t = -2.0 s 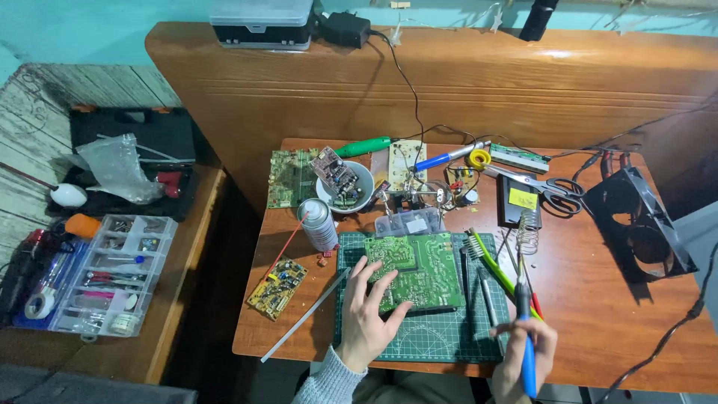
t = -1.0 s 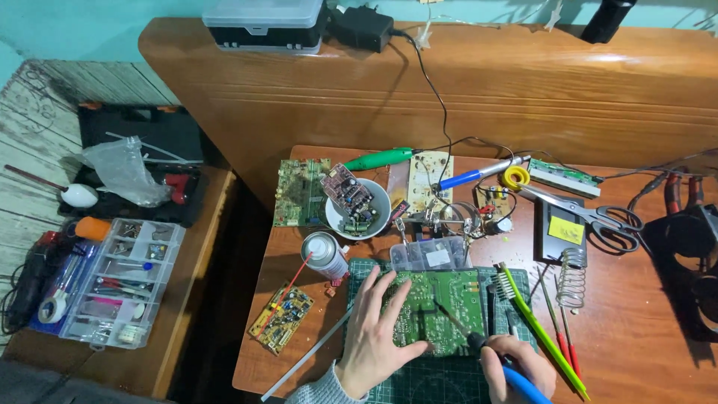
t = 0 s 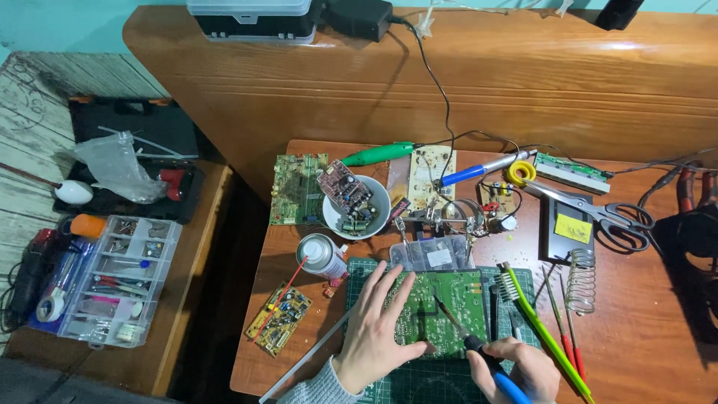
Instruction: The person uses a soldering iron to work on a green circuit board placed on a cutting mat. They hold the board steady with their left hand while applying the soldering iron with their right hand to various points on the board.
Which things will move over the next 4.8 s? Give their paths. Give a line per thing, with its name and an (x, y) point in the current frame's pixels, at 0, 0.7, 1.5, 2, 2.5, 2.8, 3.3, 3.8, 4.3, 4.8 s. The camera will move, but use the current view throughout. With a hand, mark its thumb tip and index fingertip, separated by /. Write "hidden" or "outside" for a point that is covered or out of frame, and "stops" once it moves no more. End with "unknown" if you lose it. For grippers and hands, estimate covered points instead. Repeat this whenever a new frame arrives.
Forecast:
right hand: (470, 352)/(485, 355) (465, 351)/(470, 364) (464, 353)/(471, 363) (464, 352)/(474, 362) (465, 348)/(473, 358) (466, 345)/(473, 354) (466, 346)/(474, 357) (465, 347)/(473, 357) (468, 348)/(477, 361) (488, 345)/(495, 342)

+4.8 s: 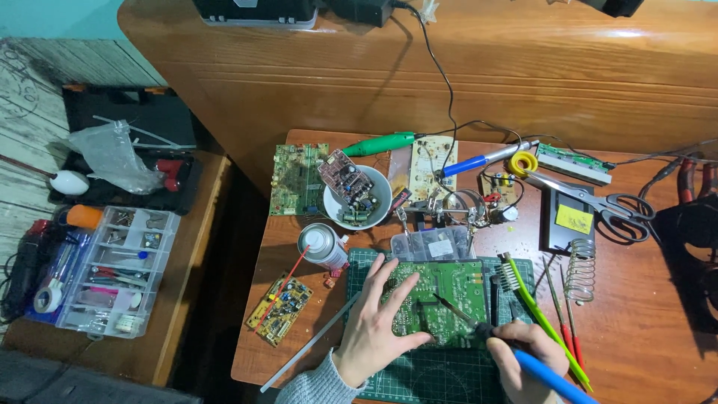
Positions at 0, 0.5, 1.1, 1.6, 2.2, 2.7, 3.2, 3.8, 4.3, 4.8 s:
blue-handled soldering iron with black collar: (486, 332) (479, 337) (472, 337) (473, 337) (473, 337) (475, 336) (472, 339) stops
right hand: (491, 339)/(498, 337) (481, 339)/(488, 351) (473, 340)/(483, 351) (474, 338)/(483, 351) (474, 338)/(483, 348) (477, 337)/(487, 347) (472, 342)/(481, 351) stops

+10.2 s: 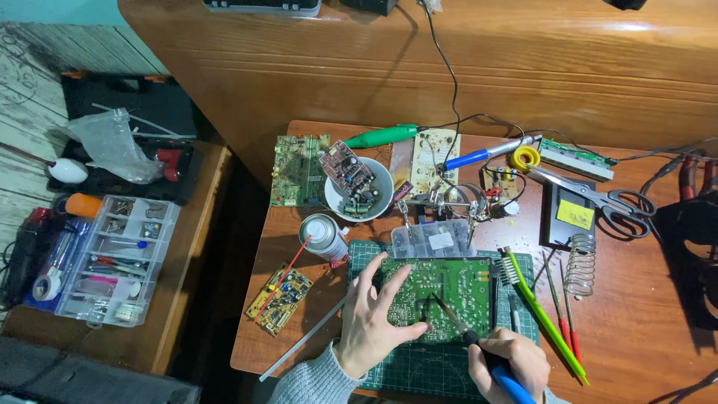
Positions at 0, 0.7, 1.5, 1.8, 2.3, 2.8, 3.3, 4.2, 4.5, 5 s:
right hand: (470, 344)/(478, 351) (469, 344)/(479, 351) (486, 336)/(494, 349) (484, 337)/(492, 352) (474, 340)/(482, 350) (472, 344)/(478, 349) (473, 339)/(481, 347) (472, 333)/(484, 343) (472, 332)/(482, 340) (473, 332)/(482, 338)

